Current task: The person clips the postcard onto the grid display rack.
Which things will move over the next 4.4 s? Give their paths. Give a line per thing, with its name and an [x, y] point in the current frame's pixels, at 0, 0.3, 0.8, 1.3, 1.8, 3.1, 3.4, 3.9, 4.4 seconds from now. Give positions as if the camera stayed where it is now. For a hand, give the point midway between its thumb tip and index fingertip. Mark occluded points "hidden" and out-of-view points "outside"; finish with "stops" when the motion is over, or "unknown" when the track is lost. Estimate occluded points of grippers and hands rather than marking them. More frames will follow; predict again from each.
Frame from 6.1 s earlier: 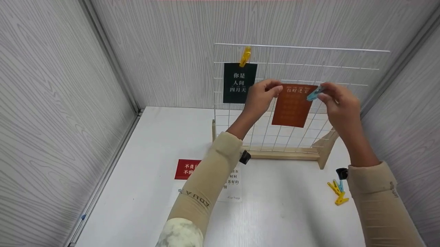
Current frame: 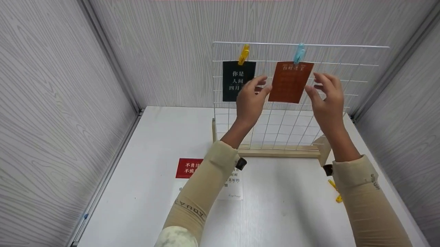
left hand: [266, 79] [258, 96] [252, 123] [241, 145] [233, 157] [222, 163] [221, 164] stops
right hand: [307, 77] [312, 95] [318, 122] [323, 144] [327, 158] [330, 178] stops

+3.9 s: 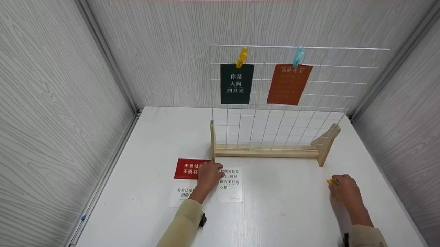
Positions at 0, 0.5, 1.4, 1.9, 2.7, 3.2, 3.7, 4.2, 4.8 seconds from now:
white postcard with four lines of text: [230, 185] [232, 185] [235, 184] [235, 183] [240, 186] [245, 185] [252, 183] [256, 184] [262, 180]
yellow clothespin: [331, 182] [331, 182] [331, 182] [331, 182] [332, 176] [333, 170] [334, 166] [331, 163] [329, 164]
left hand: [221, 167] [221, 168] [223, 169] [222, 167] [226, 163] [230, 163] [237, 162] [244, 162] [251, 159]
right hand: [328, 178] [328, 178] [328, 178] [329, 178] [329, 174] [327, 164] [327, 160] [327, 158] [324, 154]

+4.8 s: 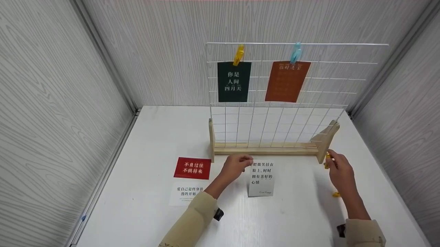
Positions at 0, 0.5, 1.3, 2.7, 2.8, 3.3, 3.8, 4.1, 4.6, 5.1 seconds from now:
white postcard with four lines of text: [261, 178] [265, 176] [278, 160] [305, 132] [307, 130] [317, 124] [330, 109] [330, 105] [330, 96] [335, 90]
yellow clothespin: [328, 161] [325, 161] [326, 149] [346, 124] [347, 121] [353, 112] [363, 95] [363, 89] [362, 78] [361, 69]
left hand: [250, 157] [254, 156] [267, 141] [293, 112] [294, 110] [304, 102] [318, 89] [320, 84] [320, 75] [326, 68]
right hand: [323, 151] [321, 150] [325, 141] [347, 115] [348, 113] [354, 104] [366, 86] [368, 79] [366, 68] [365, 58]

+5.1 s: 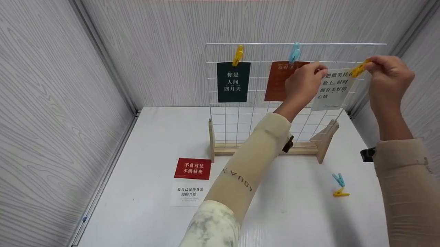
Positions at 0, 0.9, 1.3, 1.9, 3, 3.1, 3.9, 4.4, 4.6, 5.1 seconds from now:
yellow clothespin: [360, 69] [355, 59] [353, 59] [351, 57] stops
left hand: [324, 68] [328, 59] [330, 61] [328, 60] [328, 62] [328, 63] [326, 62] [325, 67] [322, 73] [302, 89]
right hand: [363, 57] [358, 46] [355, 45] [353, 44] [353, 44] [352, 44] [357, 45] [359, 55] [359, 61] [344, 87]

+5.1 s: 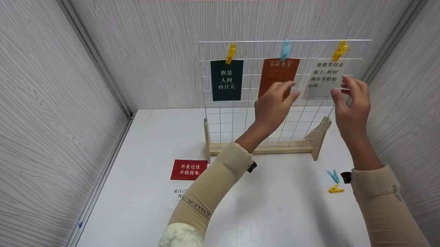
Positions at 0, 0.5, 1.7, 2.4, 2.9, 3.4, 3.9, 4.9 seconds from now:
left hand: [294, 85] [268, 109] [200, 150] [178, 158] [176, 157] [180, 159] [176, 157] [171, 158]
right hand: [334, 81] [315, 103] [328, 146] [333, 161] [330, 165] [325, 165] [324, 164] [328, 169]

